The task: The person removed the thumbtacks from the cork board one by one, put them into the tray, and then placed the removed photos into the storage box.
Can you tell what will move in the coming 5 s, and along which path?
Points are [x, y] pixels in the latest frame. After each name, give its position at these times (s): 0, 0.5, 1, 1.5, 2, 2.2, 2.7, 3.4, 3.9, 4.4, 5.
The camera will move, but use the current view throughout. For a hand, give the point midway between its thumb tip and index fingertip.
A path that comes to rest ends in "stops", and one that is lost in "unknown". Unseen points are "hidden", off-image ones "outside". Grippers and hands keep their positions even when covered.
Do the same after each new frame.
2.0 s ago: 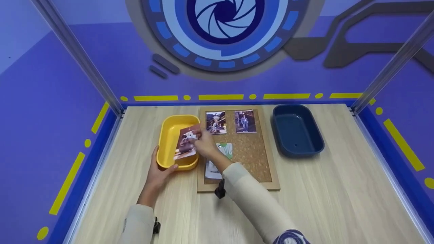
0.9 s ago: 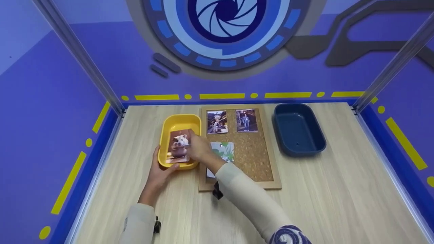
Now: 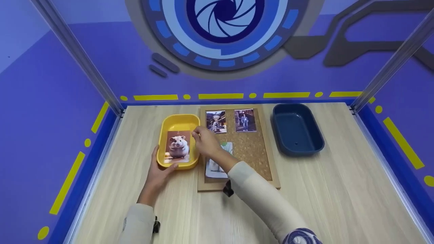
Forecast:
right hand: [196, 136] [222, 135] [244, 143] [248, 149] [247, 150] [245, 151] [245, 152] [239, 153] [232, 155] [226, 155] [224, 152]

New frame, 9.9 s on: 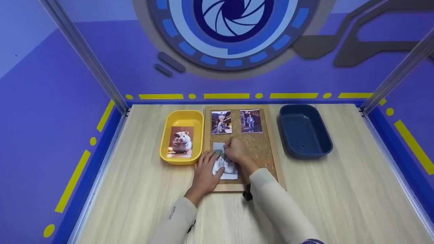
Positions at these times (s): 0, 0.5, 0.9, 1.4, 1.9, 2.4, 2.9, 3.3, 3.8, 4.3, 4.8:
small metal thumbtack: hidden hidden hidden hidden [225, 147] [226, 146] [227, 146] [228, 145] [235, 140] [248, 136] [263, 137]
right hand: [229, 150] [228, 150] [228, 150] [228, 151] [228, 151] [229, 151] [230, 150] [231, 148] [239, 144] [251, 139] [267, 140]

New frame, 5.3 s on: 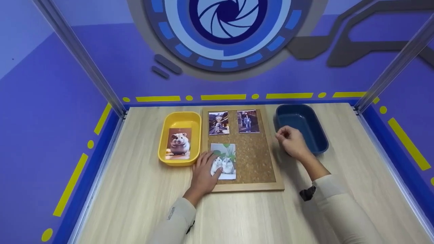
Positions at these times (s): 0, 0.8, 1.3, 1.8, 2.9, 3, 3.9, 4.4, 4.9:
small metal thumbtack: [276, 135] [298, 133] hidden hidden [295, 144] stops
right hand: [280, 138] [301, 136] [303, 142] [305, 143] [297, 132] [294, 131] [256, 144] [241, 151] [237, 151]

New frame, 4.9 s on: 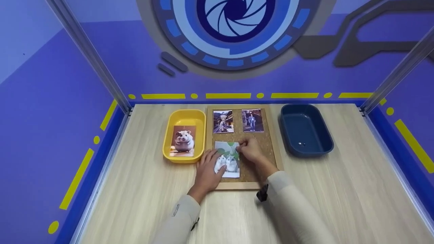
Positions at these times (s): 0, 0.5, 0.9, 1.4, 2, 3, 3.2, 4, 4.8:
left hand: [227, 162] [227, 161] [227, 161] [227, 161] [226, 161] [214, 160] [192, 153] [176, 149] [176, 149]

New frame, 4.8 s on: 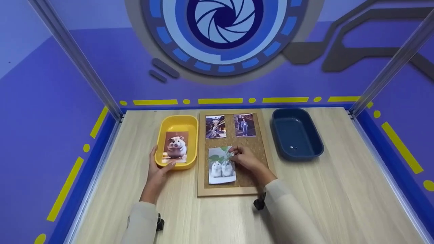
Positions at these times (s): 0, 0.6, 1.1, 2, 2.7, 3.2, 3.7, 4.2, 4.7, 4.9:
photo of two white hamsters with leaves: [222, 165] [221, 165] [221, 164] [222, 159] [218, 153] [212, 148] [208, 147] [202, 147] [196, 148] [192, 149]
right hand: [232, 158] [233, 158] [233, 158] [235, 154] [231, 148] [227, 143] [224, 142] [219, 143] [212, 143] [208, 144]

